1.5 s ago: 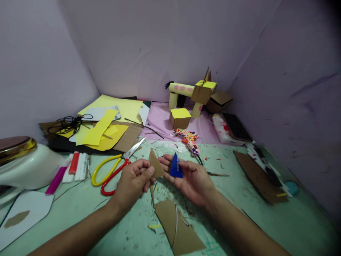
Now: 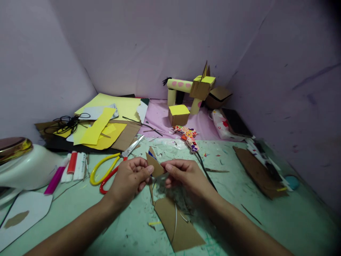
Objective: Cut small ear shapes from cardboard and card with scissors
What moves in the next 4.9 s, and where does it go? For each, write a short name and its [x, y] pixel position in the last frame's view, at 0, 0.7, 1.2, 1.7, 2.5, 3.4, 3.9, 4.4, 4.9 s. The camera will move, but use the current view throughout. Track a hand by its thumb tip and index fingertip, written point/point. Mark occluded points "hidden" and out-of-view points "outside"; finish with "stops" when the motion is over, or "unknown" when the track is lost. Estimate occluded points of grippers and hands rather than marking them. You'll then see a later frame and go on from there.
brown and white cardboard ear cutout: [156, 167] [154, 164] [154, 169] [155, 171] [164, 181] [163, 170] [171, 166] [164, 170] [160, 170]
left hand: [157, 167]/[147, 171] [159, 166]/[150, 172] [156, 167]/[146, 173] [158, 171]/[147, 177] [156, 172]/[158, 183] [159, 178]/[155, 181] [138, 156]/[142, 163] [161, 177]/[158, 186] [156, 171]/[153, 183]
right hand: [162, 166]/[159, 167] [160, 166]/[161, 173] [164, 162]/[160, 174] [157, 178]/[159, 183] [165, 175]/[165, 176] [158, 172]/[163, 181] [169, 163]/[177, 176] [159, 173]/[168, 180] [160, 169]/[163, 176]

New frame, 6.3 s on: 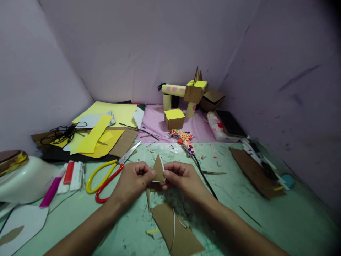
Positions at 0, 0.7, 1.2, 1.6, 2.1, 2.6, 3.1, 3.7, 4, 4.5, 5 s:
brown and white cardboard ear cutout: [163, 168] [158, 170] [157, 171] [156, 168] [156, 168] [157, 170] [163, 168] [161, 169] [158, 171] [156, 190] hidden
brown and white cardboard ear cutout: [158, 170] hidden hidden hidden hidden hidden hidden hidden hidden hidden [160, 181]
left hand: [157, 172]/[151, 180] [155, 179]/[153, 191] [157, 172]/[152, 168] [159, 169]/[152, 173] [157, 170]/[150, 176] [159, 172]/[151, 177] [157, 165]/[157, 175] [162, 172]/[156, 180] [161, 172]/[154, 177] [160, 187]/[156, 190] [161, 183]/[157, 186]
right hand: [160, 174]/[161, 171] [161, 179]/[158, 178] [160, 172]/[160, 172] [159, 172]/[156, 169] [158, 175]/[157, 170] [157, 177]/[158, 174] [162, 175]/[163, 172] [160, 177]/[163, 172] [160, 174]/[161, 173] [164, 185]/[155, 188] [160, 190]/[162, 185]

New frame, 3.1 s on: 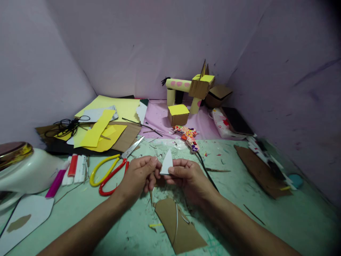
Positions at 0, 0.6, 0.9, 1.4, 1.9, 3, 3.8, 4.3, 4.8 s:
brown and white cardboard ear cutout: [167, 164] [165, 165] [162, 167] [160, 185] hidden hidden hidden hidden hidden
left hand: [161, 160]/[161, 170] [166, 167]/[159, 175] [165, 168]/[157, 173] [164, 182]/[160, 185] [165, 178]/[161, 181] [162, 179]/[161, 183] [161, 174]/[159, 180] [156, 172]/[155, 174] [161, 173]/[156, 177]
right hand: [166, 171]/[167, 167] [164, 173]/[166, 168] [164, 169]/[165, 169] [168, 180]/[159, 183] [164, 185]/[166, 180] [165, 180]/[169, 178] [165, 177]/[170, 177] [163, 179]/[166, 170] [167, 173]/[170, 168]

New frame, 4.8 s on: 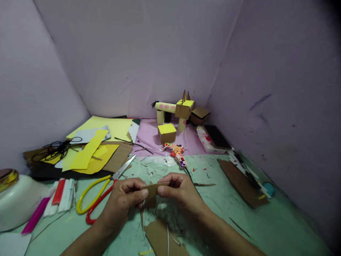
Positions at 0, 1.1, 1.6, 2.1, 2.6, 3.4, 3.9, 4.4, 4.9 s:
blue and brown card ear template: [151, 203] [151, 203] [151, 203] [151, 203] [151, 203] [156, 198] [145, 182] [151, 180] [141, 170]
brown and white cardboard ear cutout: hidden [157, 186] [149, 182] [155, 187] [168, 166] [168, 166] [167, 168] [155, 191] [161, 184]
brown and white cardboard ear cutout: [153, 190] hidden hidden hidden hidden hidden hidden hidden [148, 176]
left hand: [151, 191]/[147, 196] [144, 203]/[152, 204] [135, 201]/[145, 197] [139, 199]/[147, 195] [147, 194]/[147, 198] [152, 208]/[151, 209] [145, 185]/[146, 180] [153, 186]/[151, 192] [146, 179]/[142, 181]
right hand: [156, 191]/[159, 186] [164, 183]/[162, 170] [171, 169]/[168, 170] [165, 176]/[167, 180] [175, 164]/[180, 170] [174, 165]/[180, 170] [173, 166]/[178, 171] [158, 182]/[161, 184] [167, 185]/[163, 168]

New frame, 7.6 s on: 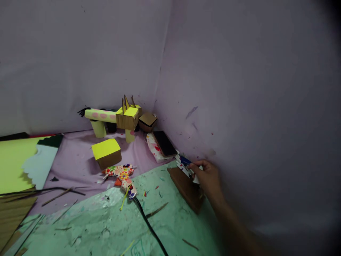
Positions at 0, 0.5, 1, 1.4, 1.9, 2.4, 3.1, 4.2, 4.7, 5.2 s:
blue and brown card ear template: [185, 161] [180, 151] [172, 166] hidden hidden hidden hidden hidden [126, 234] [119, 248]
brown and white cardboard ear cutout: [196, 179] [194, 187] [192, 198] hidden hidden hidden hidden outside stops
right hand: [191, 164]/[193, 165] [185, 154]/[183, 156] [173, 182]/[175, 174] outside outside outside outside [180, 158]/[180, 157] [147, 221]/[134, 230] outside

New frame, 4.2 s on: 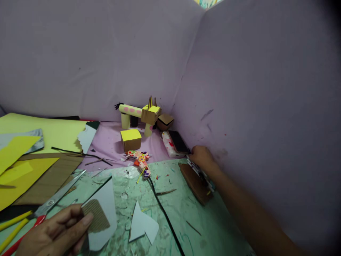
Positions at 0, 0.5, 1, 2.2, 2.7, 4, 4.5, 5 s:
blue and brown card ear template: hidden [146, 185] [140, 194] [111, 220] [109, 222] outside [135, 190] [115, 213]
larger brown cardboard piece with white back: hidden [100, 231] [85, 236] [102, 242] [107, 241] [98, 247] [97, 198] [114, 199]
right hand: [190, 155]/[191, 155] [161, 181]/[152, 181] [140, 204]/[137, 204] [113, 226]/[125, 223] [110, 230]/[126, 220] outside/[102, 248] [135, 192]/[138, 196] [118, 213]/[130, 210]

